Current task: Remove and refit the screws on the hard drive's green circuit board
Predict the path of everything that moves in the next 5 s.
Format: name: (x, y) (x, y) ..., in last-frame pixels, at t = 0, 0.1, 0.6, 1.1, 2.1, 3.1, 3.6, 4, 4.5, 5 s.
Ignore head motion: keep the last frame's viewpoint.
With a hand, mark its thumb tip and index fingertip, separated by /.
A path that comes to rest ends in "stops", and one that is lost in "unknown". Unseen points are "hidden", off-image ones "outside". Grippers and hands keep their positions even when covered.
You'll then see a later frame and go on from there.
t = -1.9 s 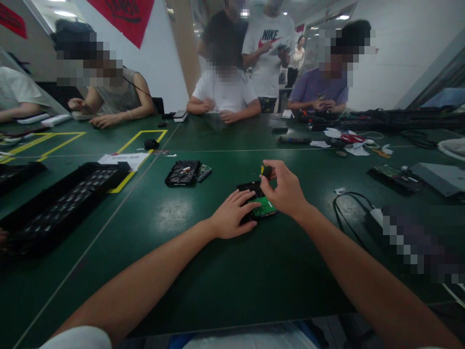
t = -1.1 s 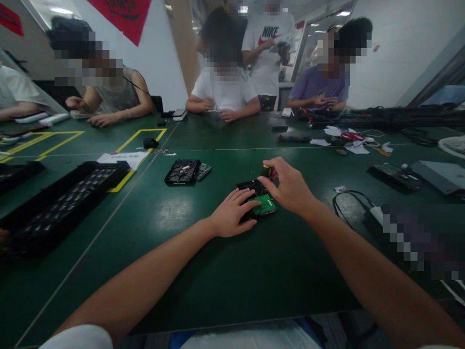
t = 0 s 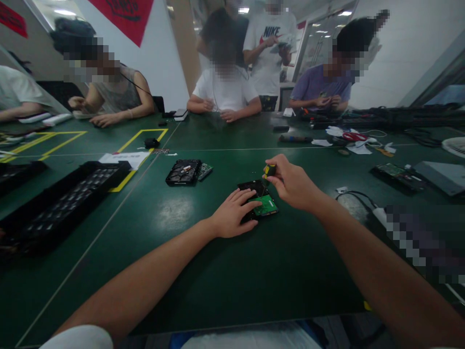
right hand: (271, 178)/(266, 165) (272, 178)/(266, 166) (271, 181)/(262, 170) (265, 179)/(260, 167) (261, 166)/(270, 171) (264, 167)/(268, 169) (270, 177)/(262, 171) (265, 172)/(267, 170) (259, 171)/(262, 169) (260, 172)/(261, 170)

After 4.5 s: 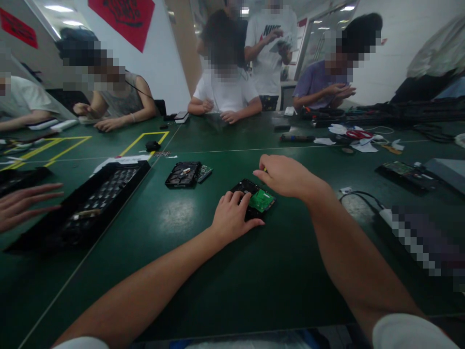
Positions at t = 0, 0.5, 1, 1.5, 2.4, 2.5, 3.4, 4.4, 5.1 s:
left hand: (265, 222)/(253, 194) (259, 222)/(260, 201) stops
right hand: (257, 172)/(261, 170) (258, 174)/(260, 171) (262, 178)/(260, 173) (263, 180)/(256, 176) (256, 177)/(260, 172) (257, 174)/(264, 171) (254, 178)/(254, 173) (258, 168)/(253, 172) (257, 164)/(261, 163)

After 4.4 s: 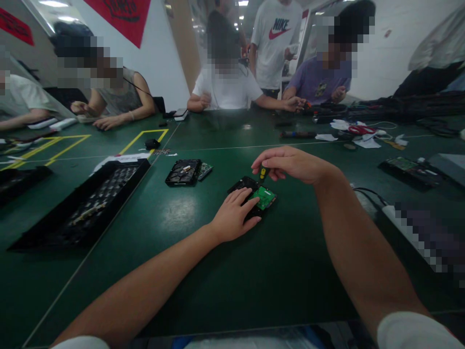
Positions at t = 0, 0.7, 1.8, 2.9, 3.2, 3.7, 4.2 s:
right hand: (259, 165)/(253, 170) (257, 160)/(261, 159) (257, 161)/(256, 162) stops

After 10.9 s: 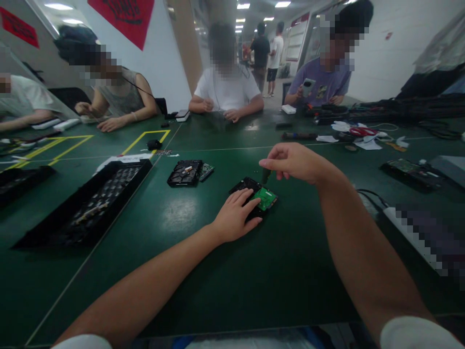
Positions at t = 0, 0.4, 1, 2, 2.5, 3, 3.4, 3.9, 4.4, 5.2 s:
right hand: (256, 164)/(267, 164) (260, 161)/(259, 163) (260, 164)/(261, 162) (258, 167)/(262, 164) (256, 164)/(254, 164) (258, 164)/(262, 162) (258, 167)/(263, 164) (258, 163)/(258, 167) (258, 160)/(262, 163) (257, 166)/(265, 163)

